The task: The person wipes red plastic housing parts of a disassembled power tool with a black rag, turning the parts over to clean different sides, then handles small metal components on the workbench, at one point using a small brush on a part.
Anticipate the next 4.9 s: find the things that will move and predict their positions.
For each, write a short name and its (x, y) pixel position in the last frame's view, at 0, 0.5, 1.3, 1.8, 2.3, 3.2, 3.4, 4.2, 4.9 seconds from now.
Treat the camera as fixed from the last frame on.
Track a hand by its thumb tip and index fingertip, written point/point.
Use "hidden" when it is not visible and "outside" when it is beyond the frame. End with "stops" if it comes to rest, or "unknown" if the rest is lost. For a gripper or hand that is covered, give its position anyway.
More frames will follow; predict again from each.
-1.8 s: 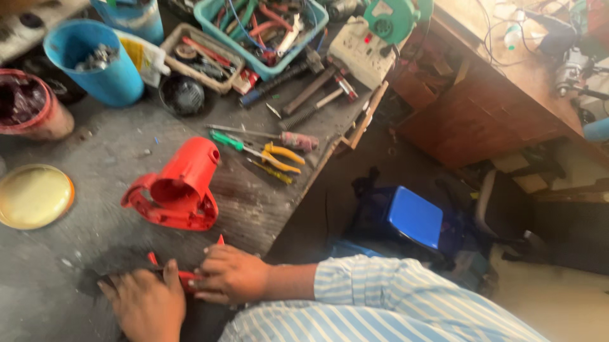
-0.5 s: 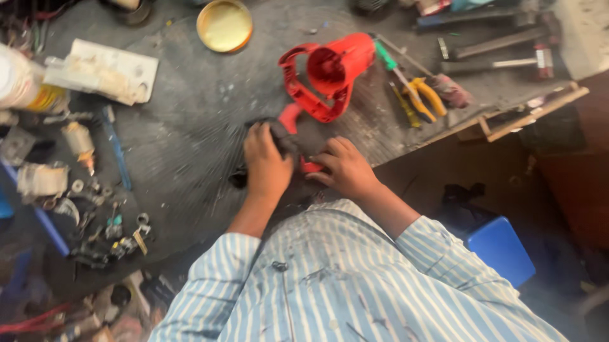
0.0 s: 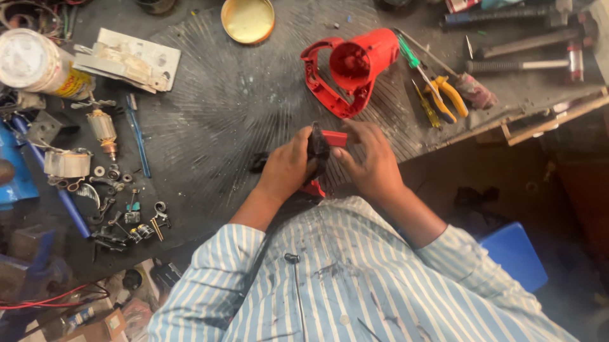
red C-shaped handle cover: (324, 140) (315, 152) (327, 142) (323, 141) (304, 143) (292, 148) stops
black rag: (315, 150) (266, 124) (268, 134) (269, 140) (281, 169) (281, 196) (252, 210) (275, 231) (168, 178)
left hand: (321, 156)/(309, 126) (260, 102)/(277, 100) (299, 147)/(289, 115) (306, 147)/(276, 111) (266, 188)/(260, 172) (233, 200)/(235, 193) (257, 185)/(269, 170) (250, 259)/(253, 248) (170, 161)/(184, 162)
right hand: (333, 154)/(341, 133) (351, 149)/(348, 146) (321, 152)/(324, 123) (322, 151)/(323, 128) (322, 158)/(319, 147) (316, 191)/(314, 162) (285, 169)/(285, 151) (279, 176)/(267, 196) (228, 228)/(232, 203)

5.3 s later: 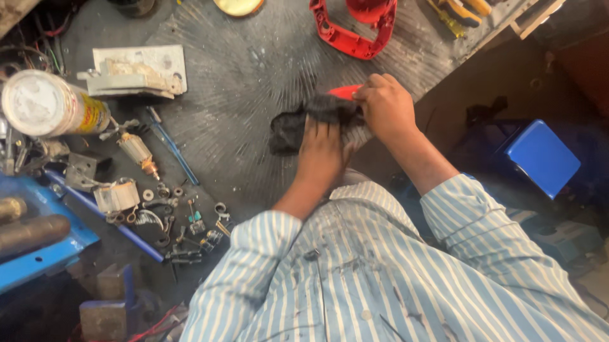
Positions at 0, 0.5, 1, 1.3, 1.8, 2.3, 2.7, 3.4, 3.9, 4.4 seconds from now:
red plastic motor housing: (362, 19) (362, 19) (362, 19) (362, 19) (362, 19) (362, 19) (362, 19) (357, 2) (370, 69) (365, 74)
red C-shaped handle cover: (343, 92) (335, 90) (336, 90) (343, 88) (369, 97) (384, 90) (368, 55) outside stops
black rag: (304, 122) (302, 118) (308, 127) (314, 145) (320, 98) (362, 92) (282, 82) (286, 62) (365, 53) (386, 60)
left hand: (354, 147)/(333, 114) (353, 148)/(325, 125) (327, 150)/(316, 122) (296, 156)/(299, 145) (303, 100)/(301, 89) (344, 100)/(338, 114) (274, 102)/(268, 112) (295, 77)/(283, 80) (355, 96)/(352, 75) (364, 98)/(357, 83)
right hand: (360, 101)/(354, 98) (359, 96)/(356, 96) (353, 101)/(363, 90) (366, 95)/(365, 68) (383, 89)/(375, 63) (386, 111)/(383, 82) (388, 89)/(380, 69) outside (396, 58)/outside (395, 49)/outside

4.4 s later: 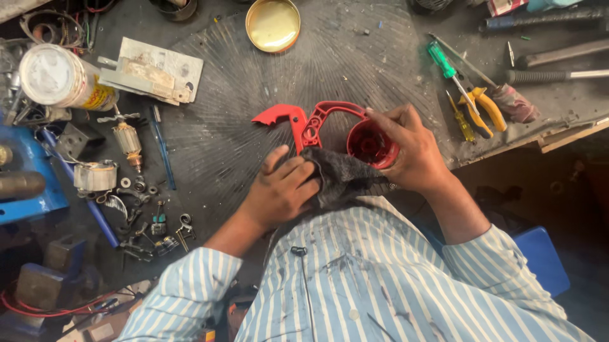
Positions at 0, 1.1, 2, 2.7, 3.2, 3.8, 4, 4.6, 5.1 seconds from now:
red plastic motor housing: (364, 142) (345, 176) (401, 134) (365, 142) (365, 151) (366, 160) (359, 157) (358, 154) (367, 150)
red C-shaped handle cover: (290, 114) (290, 114) (304, 115) (357, 115) (377, 186) (380, 188) (372, 189) (360, 190) (359, 210)
black rag: (341, 178) (313, 147) (200, 133) stops
left hand: (321, 193)/(318, 178) (313, 123)/(324, 109) (306, 160)/(292, 140) (335, 176)/(316, 139) (306, 198)/(320, 198) (348, 209)/(358, 172) (345, 215)/(363, 179) (352, 220)/(374, 201) (334, 180)/(311, 144)
right hand: (367, 158)/(370, 108) (361, 198)/(356, 142) (451, 133)/(401, 110) (354, 174)/(394, 112) (381, 183)/(382, 115) (388, 186)/(377, 130) (388, 156)/(375, 130) (399, 146)/(376, 131) (388, 170)/(396, 130)

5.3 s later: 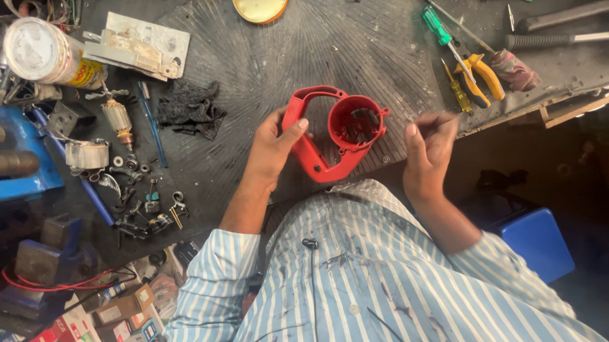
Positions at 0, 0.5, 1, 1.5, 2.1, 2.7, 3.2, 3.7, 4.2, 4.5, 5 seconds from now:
red plastic motor housing: (350, 125) (347, 131) (331, 140) (332, 142) (373, 23) outside (313, 88) (335, 97) (346, 87) (355, 83) (333, 105)
red C-shaped handle cover: (308, 155) (318, 175) (310, 185) (316, 188) (390, 38) outside (340, 149) (379, 77) (390, 59) (384, 59) (363, 84)
black rag: (190, 108) (190, 108) (190, 108) (190, 108) (190, 108) (190, 108) (190, 108) (190, 108) (208, 111) (307, 98) (286, 102)
left hand: (303, 123)/(299, 107) (298, 150)/(297, 142) (282, 152)/(286, 151) (291, 166)/(298, 151) (319, 138)/(322, 129) (283, 146)/(288, 139) (299, 129)/(258, 89) (314, 136)/(271, 96) (216, 100)/(203, 98) (318, 102)/(287, 78) (278, 81)/(272, 78)
right hand: (406, 129)/(415, 118) (352, 171)/(349, 156) (358, 169)/(354, 161) (350, 183)/(351, 161) (368, 50)/(378, 29) outside (348, 144)/(326, 137) (371, 75)/(364, 50) (381, 72)/(375, 42) (373, 70)/(369, 41) (356, 126)/(365, 59)

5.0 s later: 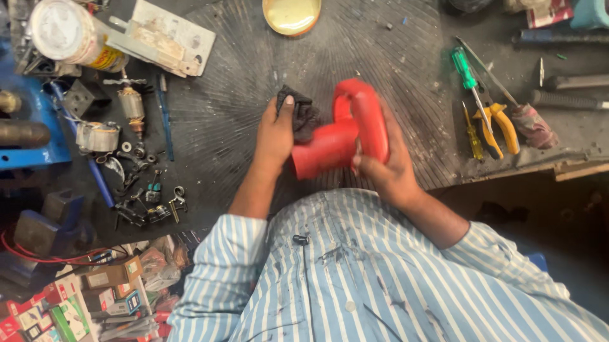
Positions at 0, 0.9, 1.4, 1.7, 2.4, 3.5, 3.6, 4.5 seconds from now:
red plastic motor housing: (341, 138) (402, 101) (404, 42) (405, 35) (405, 100) hidden hidden outside
red C-shaped handle cover: (372, 123) (452, 96) (451, 26) (438, 72) (406, 162) hidden hidden outside
black rag: (299, 112) (268, 139) (274, 147) (276, 152) (278, 144) (273, 146) (271, 146) (276, 153)
left hand: (292, 101)/(287, 95) (267, 154)/(257, 155) (270, 161)/(266, 151) (272, 163)/(268, 162) (274, 154)/(267, 155) (269, 157)/(264, 153) (266, 158)/(261, 153) (267, 170)/(255, 163)
right hand: (359, 162)/(379, 99) (453, 115)/(446, 98) (543, 44)/(486, 1) (520, 48)/(454, 38) (392, 159)/(396, 152) unknown

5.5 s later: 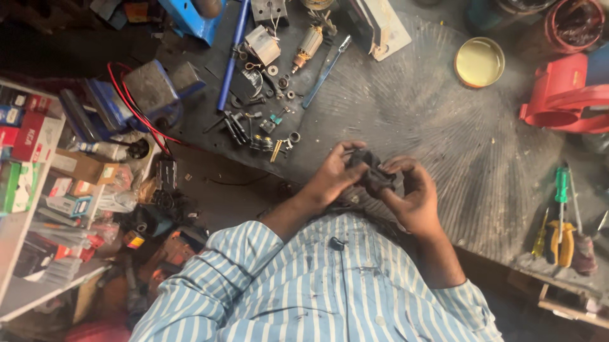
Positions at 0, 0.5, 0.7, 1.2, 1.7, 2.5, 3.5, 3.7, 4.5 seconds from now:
black rag: (370, 171) (362, 197) (385, 172) (264, 169) (198, 142) (329, 149) stops
blue toothbrush: (325, 73) (325, 73) (325, 73) (325, 73) (325, 73) (322, 61) (399, 176) stops
small metal and brass component: (266, 144) (266, 144) (266, 144) (263, 146) (259, 148) (383, 184) (419, 175) (417, 176) (412, 179)
left hand: (357, 163)/(359, 148) (347, 157)/(362, 161) (359, 189)/(383, 154) (254, 135)/(261, 122) (183, 137)/(177, 119) (326, 89)/(316, 73) (420, 180)/(413, 174) stops
right hand: (381, 186)/(392, 172) (351, 181)/(370, 152) (400, 159)/(382, 151) (271, 186)/(270, 165) (249, 152)/(263, 139) (387, 191)/(392, 180) (443, 185)/(442, 175) (442, 185)/(442, 175) (433, 187)/(440, 177)

